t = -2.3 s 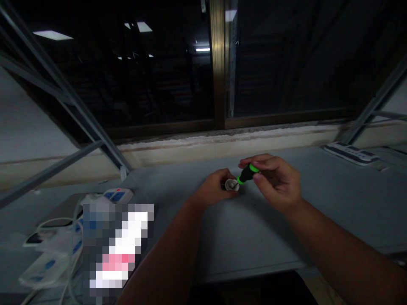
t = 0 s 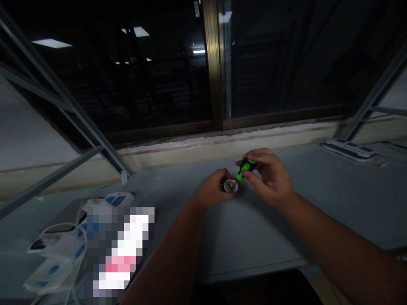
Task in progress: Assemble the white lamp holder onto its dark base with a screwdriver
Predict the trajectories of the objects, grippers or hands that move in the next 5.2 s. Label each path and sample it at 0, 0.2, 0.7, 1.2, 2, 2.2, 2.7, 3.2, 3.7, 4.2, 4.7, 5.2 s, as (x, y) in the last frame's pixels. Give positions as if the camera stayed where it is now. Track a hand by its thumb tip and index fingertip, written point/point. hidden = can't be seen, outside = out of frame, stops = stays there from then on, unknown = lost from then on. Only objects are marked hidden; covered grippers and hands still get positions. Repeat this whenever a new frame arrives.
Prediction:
green and black screwdriver: (244, 171) (279, 162) (256, 194) (256, 191) (255, 186) (252, 184) (250, 186) (270, 160) (279, 167) (278, 167) (274, 160) (265, 158)
white lamp holder with dark base: (230, 186) (224, 184) (216, 172) (222, 178) (229, 186) (238, 196) stops
left hand: (237, 195)/(230, 183) (227, 193)/(224, 184) (222, 171)/(214, 159) (226, 184)/(220, 185) (228, 191)/(229, 182) (238, 202)/(237, 189) (241, 205)/(237, 191) (240, 204)/(235, 191) (242, 203)/(246, 193) stops
right hand: (246, 176)/(248, 159) (270, 161)/(270, 150) (257, 204)/(252, 203) unknown

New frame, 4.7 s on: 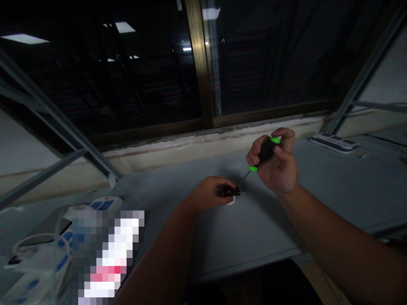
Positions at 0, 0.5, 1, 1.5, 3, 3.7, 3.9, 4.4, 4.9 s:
green and black screwdriver: (261, 157) (253, 155) (243, 158) (237, 163) (238, 159) (240, 159) (243, 156) (264, 158) (259, 158)
white lamp holder with dark base: (229, 193) (229, 193) (228, 193) (229, 192) (228, 192) (230, 193) (229, 193) (228, 192) (226, 181)
small screw: hidden hidden hidden hidden hidden hidden hidden (251, 171) (246, 179)
left hand: (234, 201)/(238, 190) (234, 202)/(237, 191) (234, 202)/(237, 190) (234, 202)/(237, 190) (233, 202)/(236, 190) (235, 203)/(238, 190) (235, 202)/(238, 190) (233, 201)/(234, 190) (230, 191)/(227, 182)
right hand: (273, 144)/(271, 138) (248, 152)/(260, 136) (241, 155)/(249, 141) (240, 155)/(238, 149) (236, 149)/(243, 145) (235, 150)/(248, 145) (236, 152)/(250, 138) (267, 144)/(270, 145) (262, 147)/(264, 147)

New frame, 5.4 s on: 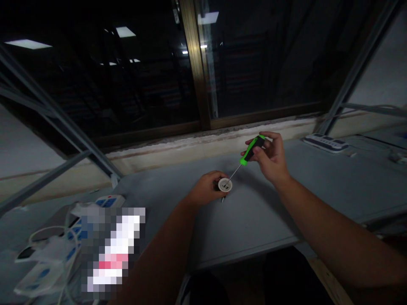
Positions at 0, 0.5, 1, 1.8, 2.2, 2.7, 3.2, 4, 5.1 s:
green and black screwdriver: (249, 154) (262, 145) (261, 145) (251, 155) (250, 156) (233, 159) (231, 153) (236, 150) (240, 150)
white lamp holder with dark base: (223, 186) (214, 179) (223, 178) (224, 186) stops
left hand: (229, 194)/(229, 181) (216, 175)/(207, 176) (226, 185)/(224, 168) (230, 193)/(233, 182) stops
right hand: (254, 148)/(262, 136) (270, 135)/(278, 131) (268, 138)/(277, 130) (252, 155)/(263, 138) (248, 159)/(259, 141) (231, 146)/(237, 144) (231, 137)/(231, 136) (241, 124)/(235, 134) (250, 122)/(239, 134)

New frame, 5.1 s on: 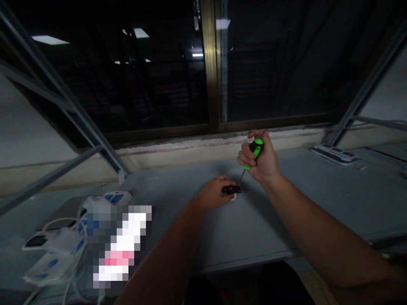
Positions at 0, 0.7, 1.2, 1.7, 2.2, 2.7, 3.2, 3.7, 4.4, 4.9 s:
green and black screwdriver: (252, 155) (263, 154) (269, 152) (269, 153) (268, 154) (271, 154) (256, 161) stops
white lamp holder with dark base: (231, 191) (232, 190) (230, 190) (228, 190) (228, 182) (229, 187) (232, 191) stops
left hand: (235, 197)/(241, 187) (237, 199)/(241, 187) (234, 189)/(236, 189) (224, 177)/(224, 178) (231, 187)/(228, 177) (233, 195)/(235, 185) (237, 200)/(237, 191) (239, 200)/(238, 193) stops
right hand: (265, 129)/(251, 140) (278, 127)/(272, 138) (284, 129)/(278, 137) (282, 134)/(277, 141) (281, 134)/(275, 141) (295, 127)/(279, 139) (269, 139)/(255, 154) (264, 143)/(252, 155) stops

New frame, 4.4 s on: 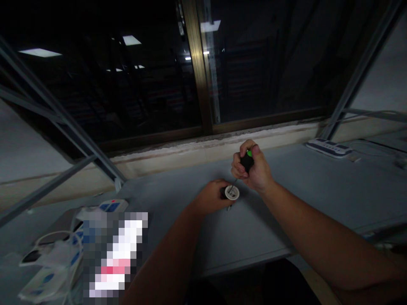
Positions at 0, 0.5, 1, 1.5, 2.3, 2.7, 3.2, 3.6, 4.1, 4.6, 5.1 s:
green and black screwdriver: (245, 164) (245, 164) (236, 172) (236, 169) (244, 167) (241, 168) (237, 166) (240, 167) (240, 169) (239, 168) (244, 168)
right hand: (253, 144)/(244, 155) (253, 146)/(244, 156) (242, 154)/(232, 165) (239, 156)/(241, 154) (253, 144)/(242, 154) (248, 145)/(234, 157) (244, 148)/(233, 153) (247, 149)/(244, 151) (245, 157)/(241, 157) (245, 156)/(242, 156) (255, 148)/(243, 154)

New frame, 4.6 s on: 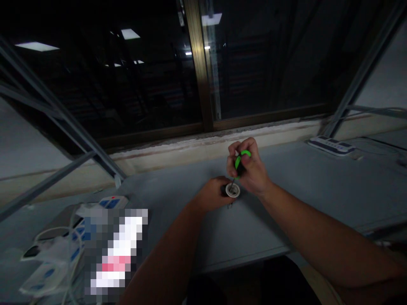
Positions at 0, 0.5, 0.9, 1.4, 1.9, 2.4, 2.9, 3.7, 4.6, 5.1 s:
right hand: (246, 152)/(243, 153) (257, 144)/(244, 151) (251, 138)/(235, 148) (249, 142)/(238, 149) (253, 139)/(242, 154) (243, 151)/(240, 154) (255, 145)/(247, 149) (244, 147)/(231, 154) (240, 152)/(247, 151) (239, 158)/(246, 155)

